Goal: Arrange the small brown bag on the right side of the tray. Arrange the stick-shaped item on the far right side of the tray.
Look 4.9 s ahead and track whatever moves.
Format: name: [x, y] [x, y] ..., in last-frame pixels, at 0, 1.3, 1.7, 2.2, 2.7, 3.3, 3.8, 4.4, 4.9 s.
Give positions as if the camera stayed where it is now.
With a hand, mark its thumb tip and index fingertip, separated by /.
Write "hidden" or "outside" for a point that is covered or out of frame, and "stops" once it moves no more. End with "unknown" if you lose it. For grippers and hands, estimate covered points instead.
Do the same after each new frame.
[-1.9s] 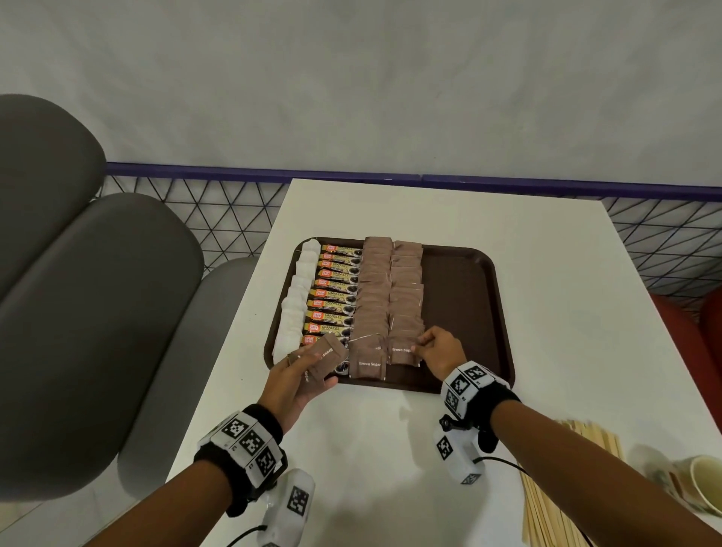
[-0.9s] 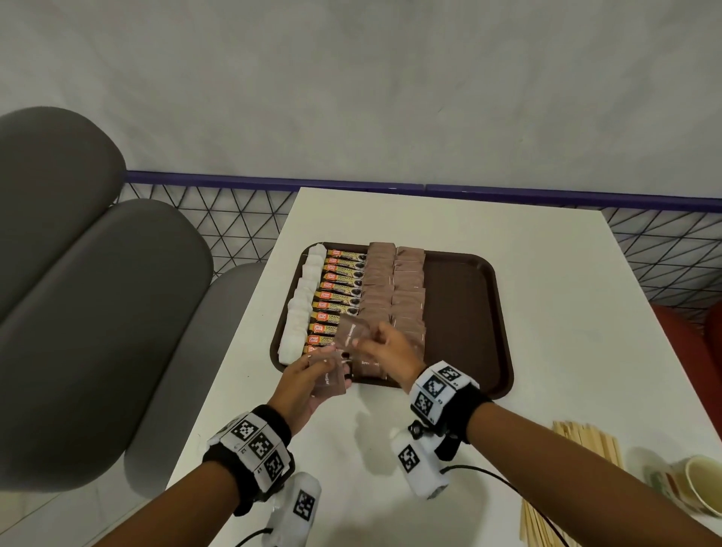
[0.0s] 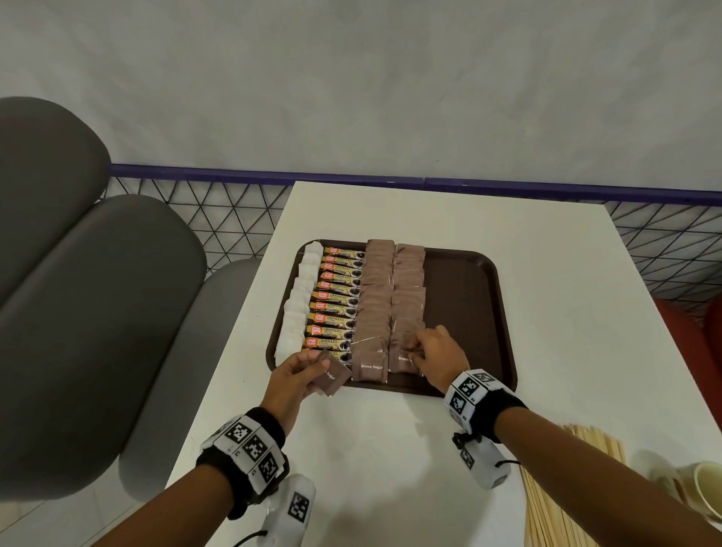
brown sugar packet: [331, 374] [406, 365] stops
bundle of wooden stir sticks: [564, 494] [564, 494] [564, 494] [564, 494] [576, 495] [522, 469] [525, 474] [475, 396] [424, 398]
left hand: [327, 363]/[326, 355] [340, 369]/[340, 355] [339, 372]/[339, 359] [384, 411]/[390, 401] [481, 434]/[483, 423] [486, 432]/[493, 429] [477, 443]/[487, 443] [453, 444]/[436, 380] [438, 428]/[447, 393]
right hand: [413, 348]/[412, 340] [410, 357]/[409, 354] [408, 360]/[406, 354] [463, 378]/[476, 356] [565, 447]/[641, 469] [508, 473]/[521, 445] [494, 459]/[496, 440] [445, 376]/[442, 369] [399, 376]/[393, 365]

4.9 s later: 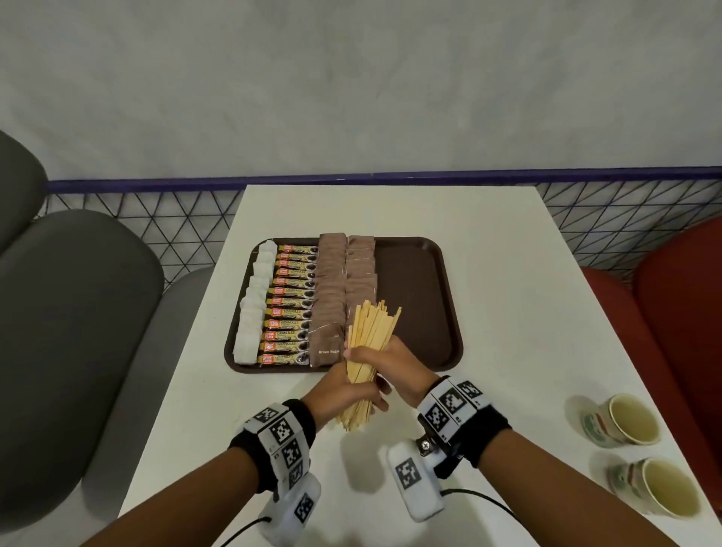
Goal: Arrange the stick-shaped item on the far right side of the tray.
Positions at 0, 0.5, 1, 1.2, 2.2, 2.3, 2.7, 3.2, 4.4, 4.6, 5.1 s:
bundle of wooden stir sticks: [364, 363] [354, 363] [318, 301] [325, 280] [344, 304] [345, 306] [347, 310] [349, 311] [368, 280] [378, 291] [414, 294]
left hand: [386, 394]/[392, 361] [380, 381]/[378, 371] [348, 306]/[345, 299] [351, 283]/[345, 272] [373, 318]/[349, 286] [373, 322]/[359, 291] [374, 327]/[374, 312] [379, 314]/[377, 310] [393, 288]/[375, 260] [394, 314]/[396, 307] [427, 301]/[429, 305]
right hand: [346, 351]/[341, 342] [352, 276]/[341, 277] [373, 283]/[348, 300] [360, 291]/[324, 296] [325, 266]/[320, 239] [328, 265]/[324, 248] [335, 238]/[334, 220] [345, 224]/[328, 221] [335, 258]/[354, 221] [358, 259]/[366, 246] [396, 272]/[396, 279]

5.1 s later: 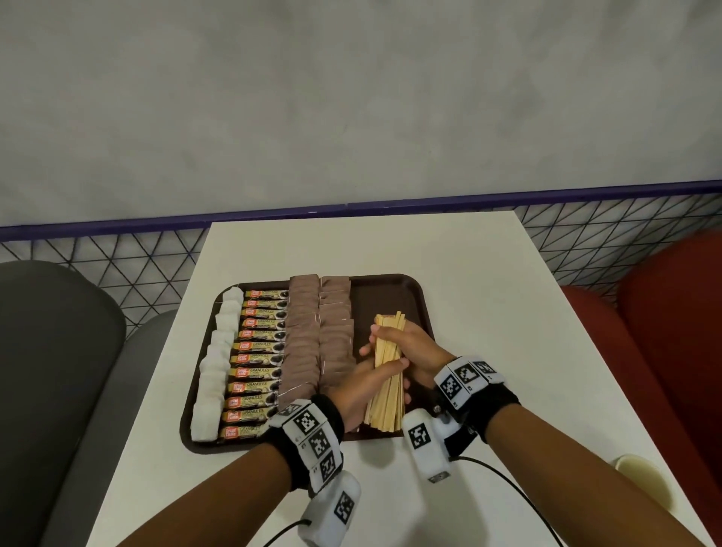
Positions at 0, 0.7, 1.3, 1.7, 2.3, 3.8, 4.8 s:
bundle of wooden stir sticks: [387, 372] [399, 343] [408, 352] [399, 355] [394, 358] stops
left hand: [406, 361]/[410, 365] [415, 337]/[406, 346] [406, 345]/[409, 351] [390, 346]/[388, 354] [382, 356]/[381, 355] [356, 320]/[373, 317] [377, 314]/[392, 306]
right hand: [371, 327]/[371, 337] [432, 314]/[427, 328] [424, 317]/[410, 332] [410, 321]/[403, 333] [395, 326]/[378, 344] [378, 414]/[374, 415] [413, 419]/[404, 426]

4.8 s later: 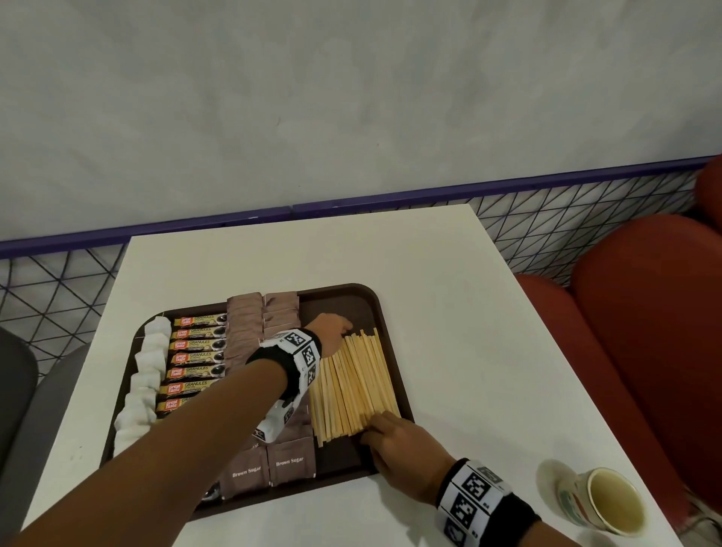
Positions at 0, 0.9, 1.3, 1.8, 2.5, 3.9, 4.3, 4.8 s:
bundle of wooden stir sticks: [353, 386] [355, 387] [353, 386] [353, 384] [349, 386] [305, 300] stops
dark brown serving tray: [257, 392] [257, 392] [257, 392] [257, 392] [257, 392] [270, 390] [252, 349] [235, 299]
left hand: [330, 334]/[347, 321] [359, 334]/[377, 319] [332, 331]/[346, 320] [318, 334]/[330, 332] [327, 336]/[339, 333] [104, 518]/[97, 490] [92, 474]/[94, 456] [106, 399]/[98, 374]
right hand: [374, 458]/[366, 464] [384, 457]/[374, 468] [370, 458]/[361, 454] [341, 456]/[321, 432] [365, 451]/[347, 421] [407, 423]/[414, 409] [383, 397]/[384, 374] [342, 347]/[354, 320]

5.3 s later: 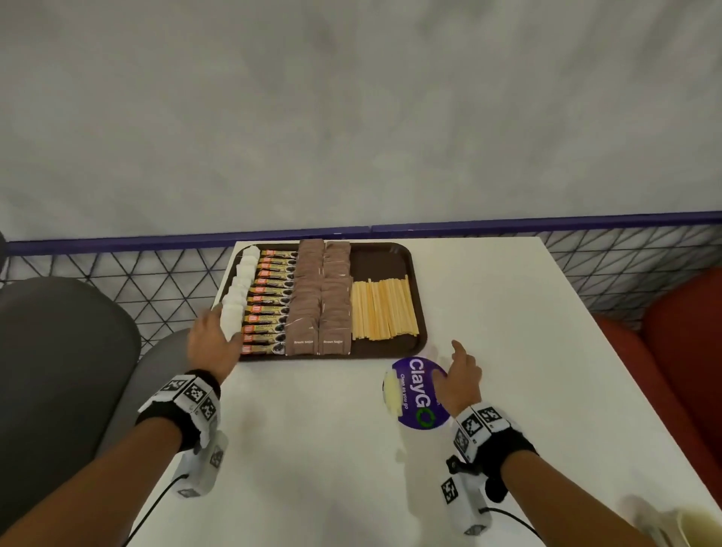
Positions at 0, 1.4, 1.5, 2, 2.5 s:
printed paper cup: [687, 530] [575, 465] [538, 429] [463, 330] [451, 322]
printed paper cup: hidden outside [643, 499] [502, 306] [441, 279]
left hand: [236, 335]/[218, 308] [567, 464]/[562, 447] [532, 432]/[524, 415] [459, 334]/[453, 325] [453, 325]/[442, 319]
right hand: [436, 371]/[455, 343] outside/[683, 518] [648, 525]/[645, 470] [505, 317]/[504, 283] [446, 287]/[444, 256]

